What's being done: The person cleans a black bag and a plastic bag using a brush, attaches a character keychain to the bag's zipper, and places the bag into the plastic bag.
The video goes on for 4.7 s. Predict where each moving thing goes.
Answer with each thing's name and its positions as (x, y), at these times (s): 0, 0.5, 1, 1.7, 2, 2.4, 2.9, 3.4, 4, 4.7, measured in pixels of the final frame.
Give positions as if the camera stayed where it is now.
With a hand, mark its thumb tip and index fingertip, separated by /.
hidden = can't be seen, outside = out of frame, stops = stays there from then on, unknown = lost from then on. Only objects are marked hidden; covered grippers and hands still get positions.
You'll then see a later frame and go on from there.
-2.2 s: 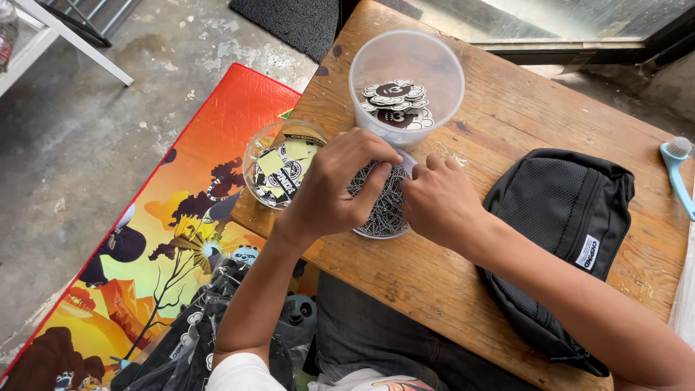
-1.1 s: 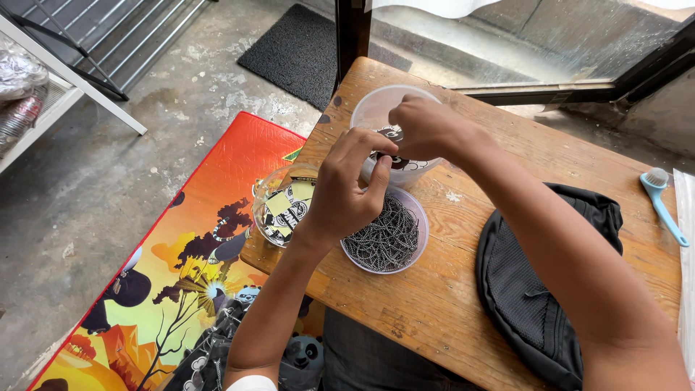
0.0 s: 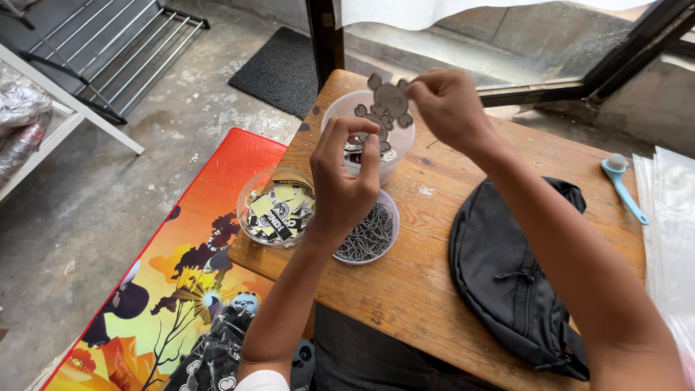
skull-and-bones character tag: (390, 102) (584, 233) (588, 286) (583, 290) (581, 291) (574, 288) (568, 290) (539, 291) (537, 269) (545, 268)
metal ball chain: (433, 142) (581, 313) (597, 317) (619, 323) (616, 324) (583, 294) (605, 321) (566, 307) (559, 311) (564, 320)
left hand: (370, 145)/(378, 138) (558, 270)/(608, 219) (569, 288)/(580, 283) (571, 292)/(580, 279) (573, 293)/(583, 279) (567, 290)/(576, 275) (556, 295)/(566, 281) (527, 296)/(548, 280) (553, 320)/(592, 300) (563, 328)/(597, 313)
right hand: (410, 92)/(426, 122) (612, 242)/(613, 259) (608, 294)/(618, 268) (585, 303)/(589, 299) (584, 303)/(586, 300) (588, 308)/(603, 294) (575, 303)/(570, 297) (592, 310)/(588, 313) (571, 318)/(574, 317) (579, 334)/(578, 322)

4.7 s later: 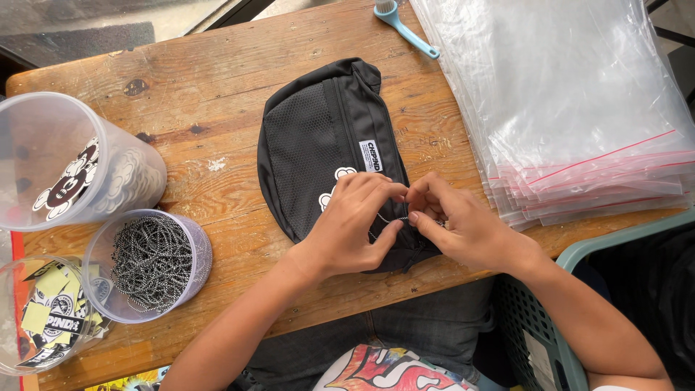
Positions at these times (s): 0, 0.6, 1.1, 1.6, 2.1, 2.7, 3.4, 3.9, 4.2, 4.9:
metal ball chain: (395, 218) (400, 215) (404, 215) (416, 223) (416, 220) (419, 221) (425, 223) (425, 221) stops
left hand: (397, 228)/(413, 197) (396, 223)/(406, 196) (409, 223)/(414, 216) (409, 229)/(416, 228) (409, 226)/(414, 226) (408, 228)/(417, 227) (409, 225)/(419, 228) (404, 222)/(416, 229) (402, 221)/(413, 229) (417, 221)/(424, 220)
right hand: (416, 220)/(409, 210) (428, 218)/(422, 208) (422, 223)/(420, 213) (423, 258)/(418, 246) (426, 247)/(427, 245) (433, 232)/(429, 235) (435, 221)/(423, 226) (436, 221)/(425, 224) (435, 220)/(426, 223) (439, 214)/(431, 217)

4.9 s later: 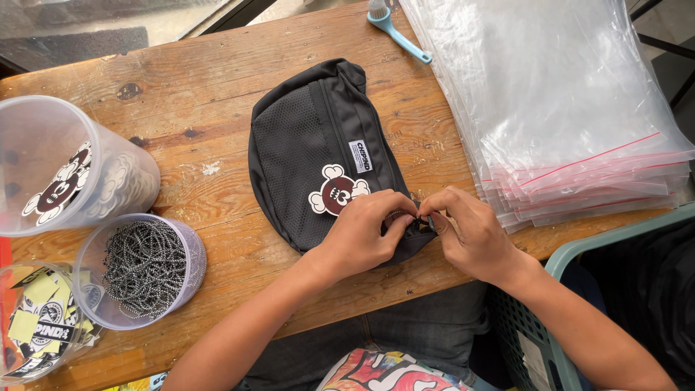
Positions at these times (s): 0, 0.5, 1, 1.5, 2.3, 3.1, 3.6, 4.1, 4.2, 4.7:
skull-and-bones character tag: (339, 193) (339, 193) (339, 193) (339, 193) (339, 193) (339, 193) (339, 193) (353, 213) (356, 212) (357, 203)
metal ball chain: (417, 218) (421, 216) (420, 217) (410, 212) (400, 222) (412, 225) (421, 226) (388, 219) (389, 218) (397, 221)
left hand: (410, 222)/(417, 221) (406, 222)/(414, 224) (405, 220)/(415, 224) (412, 224)/(419, 225) (416, 224)/(416, 230) (413, 225)/(416, 231) (407, 219)/(419, 212) (337, 222)/(374, 207) (349, 227)/(367, 215) (382, 214)/(392, 213)
right hand: (432, 215)/(424, 218) (428, 217)/(421, 218) (424, 217)/(418, 217) (422, 215)/(418, 216) (425, 237)/(431, 239) (421, 230)/(425, 242) (435, 235)/(438, 241) (431, 230)/(428, 233) (435, 230)/(420, 223) (419, 229)/(422, 224)

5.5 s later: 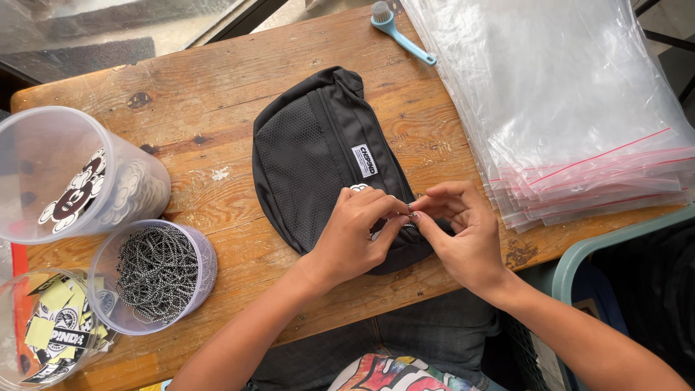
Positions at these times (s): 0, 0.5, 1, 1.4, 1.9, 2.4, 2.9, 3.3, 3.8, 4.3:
skull-and-bones character tag: (369, 209) (377, 214) (375, 215) (377, 217) (377, 217) (382, 224) (383, 221) (388, 220) stops
left hand: (406, 225)/(411, 222) (401, 222)/(403, 221) (397, 217)/(403, 216) (398, 227)/(400, 208) (403, 224)/(405, 213) (402, 221)/(413, 224) (402, 222)/(404, 225) (398, 223)/(396, 227) (400, 221)/(403, 229) (408, 225)/(413, 224)
right hand: (415, 219)/(428, 199) (409, 222)/(417, 205) (411, 218)/(418, 208) (407, 220)/(409, 214) (414, 217)/(419, 205) (410, 220)/(408, 227) (413, 217)/(409, 223) (416, 215)/(412, 217) (418, 224)/(422, 229) (422, 220)/(419, 229)

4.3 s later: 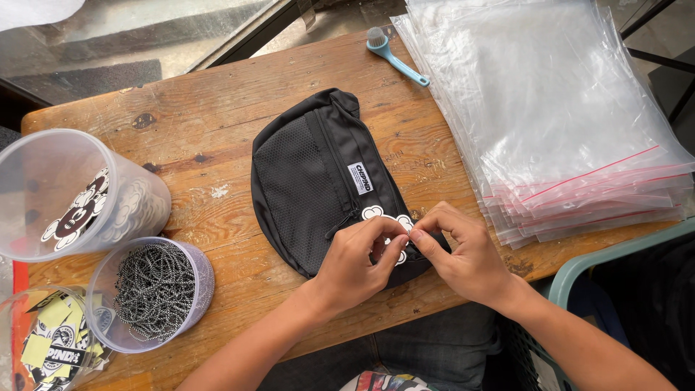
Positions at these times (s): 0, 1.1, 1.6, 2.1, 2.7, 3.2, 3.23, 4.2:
left hand: (402, 242)/(407, 241) (401, 244)/(399, 253) (400, 247)/(403, 243) (405, 249)/(405, 251) (399, 243)/(400, 245) (399, 242)/(402, 244) (400, 242)/(403, 243) (398, 239)/(399, 238)
right hand: (416, 237)/(413, 246) (411, 245)/(403, 257) (411, 240)/(410, 249) (407, 244)/(407, 251) (404, 244)/(403, 246) (418, 236)/(415, 237) stops

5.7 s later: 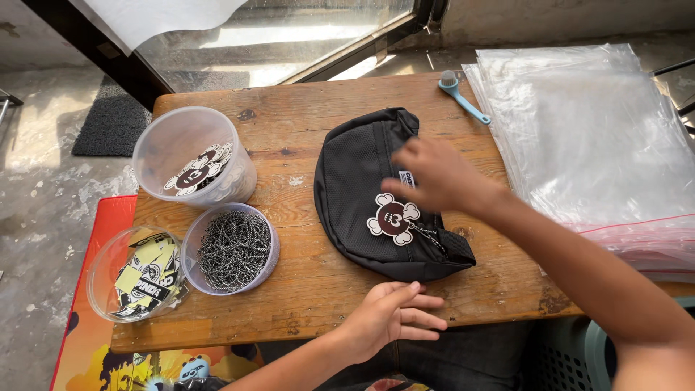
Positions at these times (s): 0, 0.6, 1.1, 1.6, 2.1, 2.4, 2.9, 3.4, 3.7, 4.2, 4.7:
black zippered bag: (378, 195) (365, 191) (632, 279) outside outside outside outside outside outside outside hidden
clear plastic zip bag: (592, 152) (592, 152) (592, 152) (592, 152) (592, 152) (592, 152) (583, 183) (420, 195) (435, 171) (412, 217) (413, 223)
left hand: (420, 289)/(423, 299) (342, 266)/(328, 269) (539, 246)/(519, 230) (581, 363)/(608, 358) (562, 242)/(604, 229) (548, 242)/(588, 223) (507, 254)/(504, 254) (378, 245)/(368, 250) (288, 171)/(297, 174) (334, 156)/(291, 144) (366, 211)/(373, 184)
right hand: (384, 194)/(395, 167) (407, 143)/(424, 147) outside outside outside (625, 244)/(642, 221) (624, 249)/(631, 220) (435, 209)/(444, 199) (446, 167)/(406, 185) (464, 224)/(454, 225) (477, 117)/(482, 112)

